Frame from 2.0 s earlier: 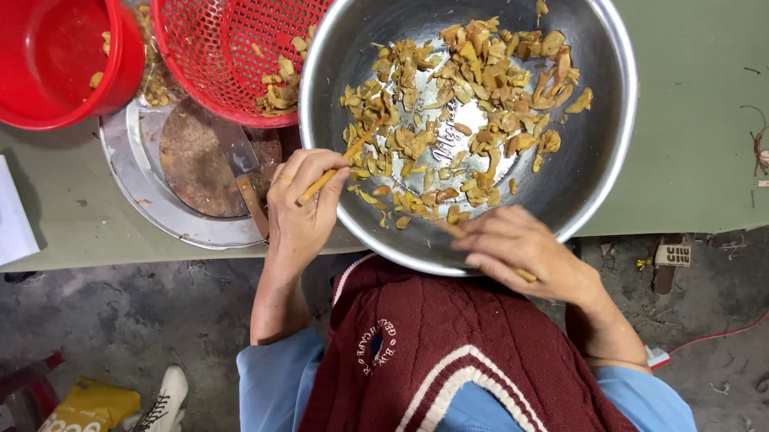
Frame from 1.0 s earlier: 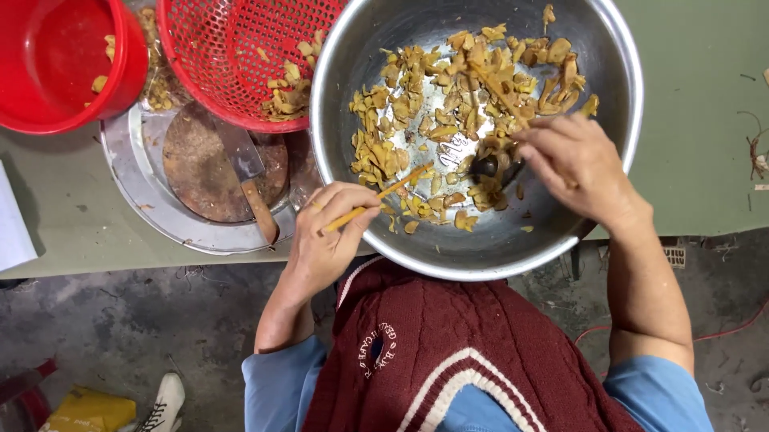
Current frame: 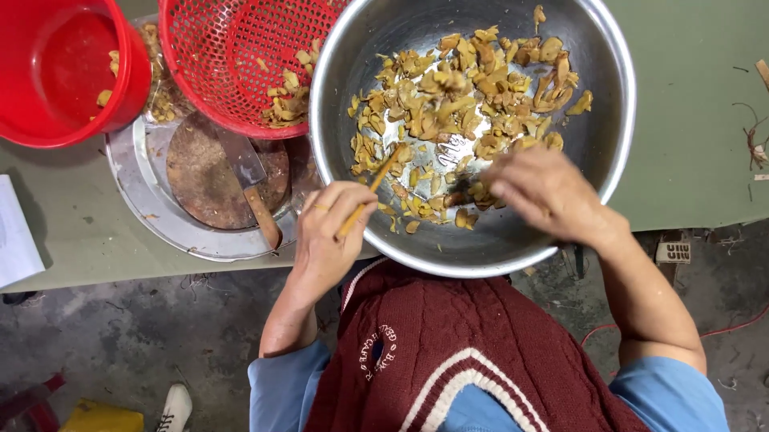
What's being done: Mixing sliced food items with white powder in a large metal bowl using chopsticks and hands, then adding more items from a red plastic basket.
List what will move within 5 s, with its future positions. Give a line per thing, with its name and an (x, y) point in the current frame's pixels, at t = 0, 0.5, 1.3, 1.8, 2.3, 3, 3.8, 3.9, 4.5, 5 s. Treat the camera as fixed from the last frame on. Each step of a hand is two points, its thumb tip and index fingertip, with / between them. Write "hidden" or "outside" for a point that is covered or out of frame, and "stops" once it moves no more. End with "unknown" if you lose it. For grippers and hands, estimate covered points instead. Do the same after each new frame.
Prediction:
wooden chopstick: (371, 192) (389, 198) (386, 206) (384, 200) (331, 166) (357, 167) (368, 192) (394, 202) (390, 202) (371, 191)
wooden chopstick: (499, 174) (530, 104) (510, 126) (515, 164) (463, 217) (461, 207) (530, 173) (562, 146) (582, 158) (536, 239)
left hand: (374, 206)/(376, 204) (389, 208)/(391, 203) (389, 219)/(393, 215) (387, 212)/(392, 202) (333, 178)/(335, 176) (354, 174)/(356, 173) (370, 199)/(378, 195) (392, 218)/(395, 210) (385, 214)/(386, 208) (370, 205)/(368, 197)
right hand: (486, 189)/(479, 185) (529, 134)/(521, 118) (496, 138)/(493, 132) (517, 174)/(504, 164) (469, 241)/(449, 230) (466, 232)/(459, 231) (526, 188)/(521, 174) (557, 177)/(548, 156) (580, 187)/(568, 164) (543, 260)/(523, 248)

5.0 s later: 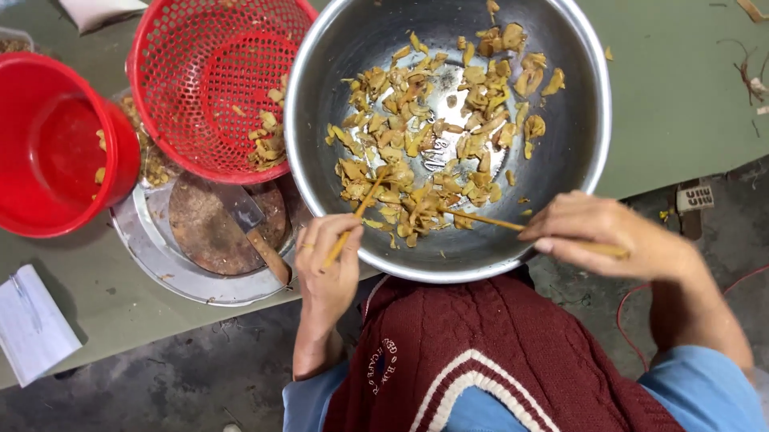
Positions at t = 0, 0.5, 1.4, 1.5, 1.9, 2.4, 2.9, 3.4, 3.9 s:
wooden chopstick: (357, 216) (397, 233) (409, 170) (432, 124) (463, 153) (432, 199) (363, 159) (350, 157) (453, 181)
wooden chopstick: (529, 230) (562, 140) (588, 212) (595, 157) (566, 196) (572, 223) (557, 136) (497, 149) (453, 175)
left hand: (359, 230)/(356, 222) (396, 241)/(400, 236) (419, 171)/(423, 166) (445, 127)/(451, 120) (471, 158)/(470, 166) (429, 209)/(434, 208) (377, 162)/(377, 155) (352, 162)/(353, 159) (378, 207)/(370, 172)
right hand: (540, 251)/(518, 241) (564, 159)/(563, 156) (585, 231)/(567, 216) (586, 171)/(587, 165) (563, 209)/(566, 212) (568, 238)/(567, 236) (551, 142)/(557, 141) (495, 154)/(502, 153) (463, 184)/(463, 188)

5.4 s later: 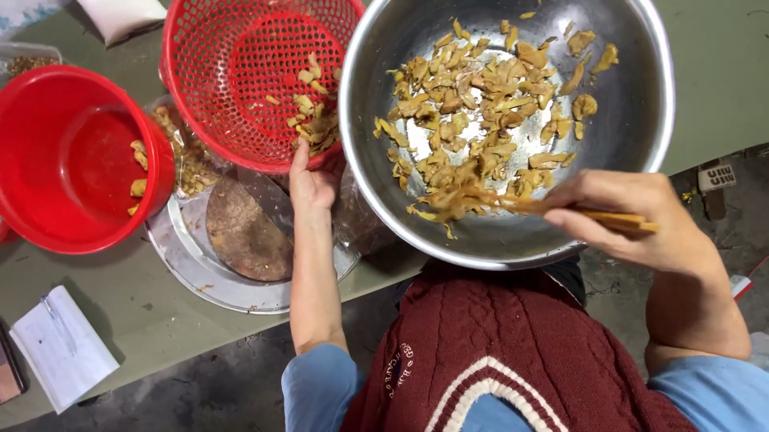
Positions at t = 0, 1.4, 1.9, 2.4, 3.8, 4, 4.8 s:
wooden chopstick: (550, 212) (566, 178) (663, 133) (697, 145) (621, 148) (658, 157) (589, 154)
wooden chopstick: (553, 206) (575, 167) (666, 124) (703, 137) (634, 141) (672, 149) (600, 144)
red perforated plastic basket: (264, 67) (438, 27) (380, 47) (291, 71) (414, 50) (365, 61) (468, 40)
left hand: (303, 137)/(315, 133) (439, 172)/(411, 149) (412, 184)/(430, 216) (369, 189)/(345, 164) (425, 193)/(434, 239) (405, 187)/(381, 166) (440, 183)/(412, 157)
right hand: (550, 227)/(543, 215) (610, 191)/(582, 174) outside/(726, 127) outside/(714, 160) (735, 140)/(658, 146) (701, 141)/(673, 153) (677, 152)/(624, 147)

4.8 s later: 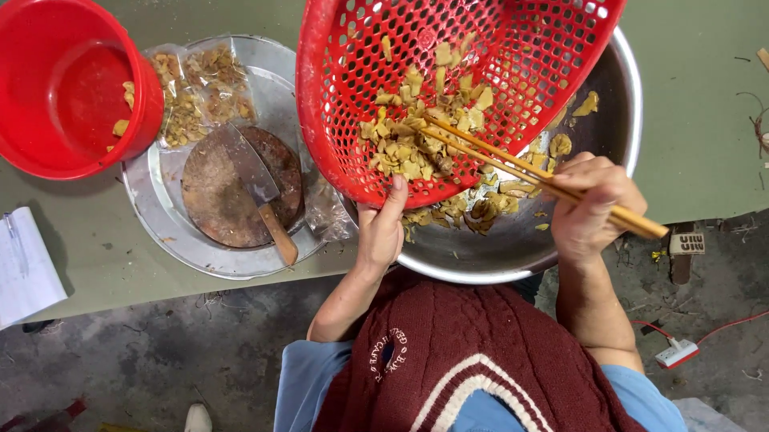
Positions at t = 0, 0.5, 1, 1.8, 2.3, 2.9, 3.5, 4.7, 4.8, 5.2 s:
wooden chopstick: (535, 182) (630, 192) (553, 215) (621, 209) (523, 150) (526, 168) (526, 169) (596, 226) (592, 228) (544, 205)
wooden chopstick: (546, 175) (642, 186) (565, 208) (638, 201) (534, 142) (532, 169) (533, 165) (607, 222) (604, 221) (558, 197)
red perforated plastic basket: (459, 54) (342, 53) (380, 56) (377, 53) (475, 65) (452, 55) (444, 51) (390, 56) (386, 52) (413, 55)
left hand: (400, 181)/(382, 152) (357, 175)/(371, 187) (374, 177)/(373, 160) (368, 177)/(366, 223) (406, 182)/(386, 160) (399, 172)/(373, 145) (396, 170)/(370, 144) (378, 180)/(376, 227) (377, 181)/(381, 223) (387, 182)/(384, 223)
right hand: (605, 197)/(568, 184) (735, 208)/(676, 189) (593, 232)/(564, 211) (690, 201)/(636, 200) (551, 189)/(543, 159) (549, 192)/(534, 184) (543, 173)/(531, 182) (617, 228)/(602, 219) (620, 230)/(595, 220) (570, 209)/(551, 196)

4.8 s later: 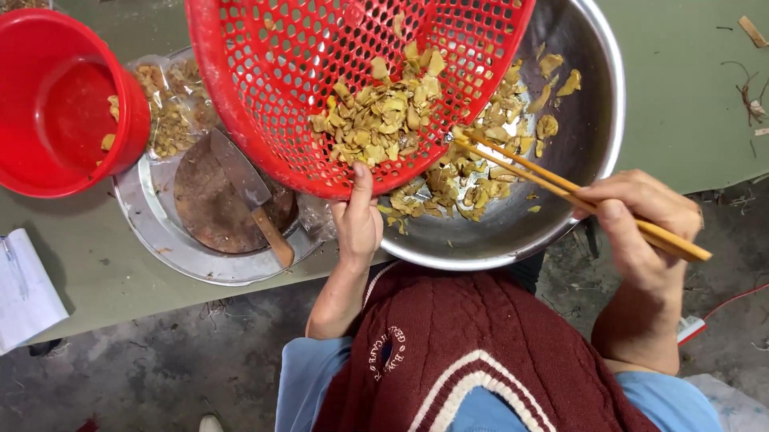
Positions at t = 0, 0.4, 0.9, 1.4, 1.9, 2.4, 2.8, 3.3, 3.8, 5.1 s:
wooden chopstick: (577, 202) (527, 183) (595, 178) (596, 185) (595, 180) (550, 190) (534, 205) (532, 175) (549, 156) (534, 154)
wooden chopstick: (588, 193) (541, 173) (603, 172) (604, 179) (604, 174) (559, 187) (543, 199) (542, 153) (557, 147) (543, 146)
red perforated plastic basket: (361, 43) (388, 44) (334, 44) (296, 50) (265, 58) (302, 43) (376, 40) (411, 35) (400, 34) (420, 39)
left hand: (362, 173)/(370, 215) (372, 174)/(372, 215) (353, 166)/(323, 138) (337, 173)/(308, 151) (324, 182)/(278, 162) (346, 174)/(317, 160) (340, 181)/(333, 163) (353, 174)/(341, 156) (357, 168)/(343, 143) (371, 185)/(358, 167)
right hand: (604, 200)/(579, 193) (553, 184)/(535, 173) (643, 169)/(606, 169) (613, 164)/(589, 175) (622, 163)/(592, 172) (537, 183)/(537, 185) (536, 212)/(496, 197) (526, 171)/(515, 157) (571, 132)/(531, 141) (550, 127)/(516, 145)

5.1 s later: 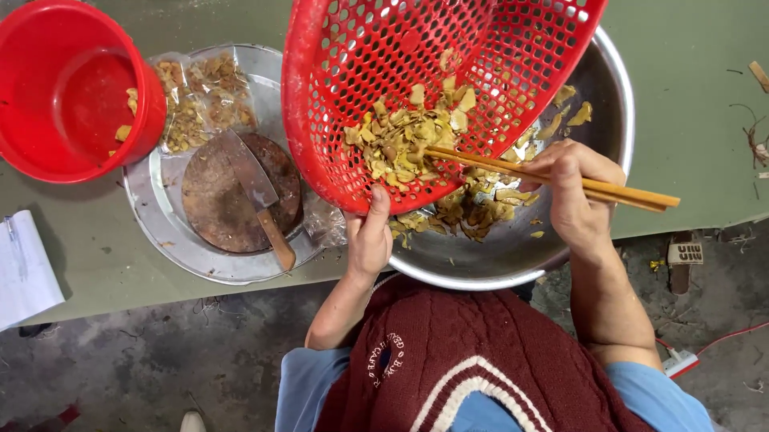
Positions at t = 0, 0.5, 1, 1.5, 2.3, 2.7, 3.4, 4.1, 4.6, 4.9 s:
wooden chopstick: (544, 181) (506, 193) (566, 174) (545, 196) (550, 172) (519, 184) (507, 194) (574, 178) (500, 174) (542, 159)
wooden chopstick: (554, 174) (517, 186) (575, 169) (560, 187) (567, 167) (524, 176) (516, 190) (587, 172) (506, 168) (554, 154)
red perforated plastic basket: (440, 58) (408, 62) (334, 72) (335, 73) (389, 65) (270, 78) (443, 71) (339, 61) (392, 50) (379, 44)
left hand: (380, 195)/(368, 176) (367, 200)/(350, 184) (348, 191)/(347, 189) (349, 192)/(346, 194) (362, 192)/(359, 209) (319, 193)/(276, 172) (376, 199)/(350, 175) (328, 180)/(316, 153) (355, 169)/(357, 164) (351, 168)/(323, 141)
right hand: (562, 156)/(527, 170) (496, 189)/(495, 180) (598, 146)/(557, 159) (551, 186)/(537, 179) (590, 146)/(550, 160) (499, 178)/(495, 175) (509, 192)/(489, 188) (631, 161)/(576, 164) (495, 173)/(479, 162) (544, 130)/(516, 145)

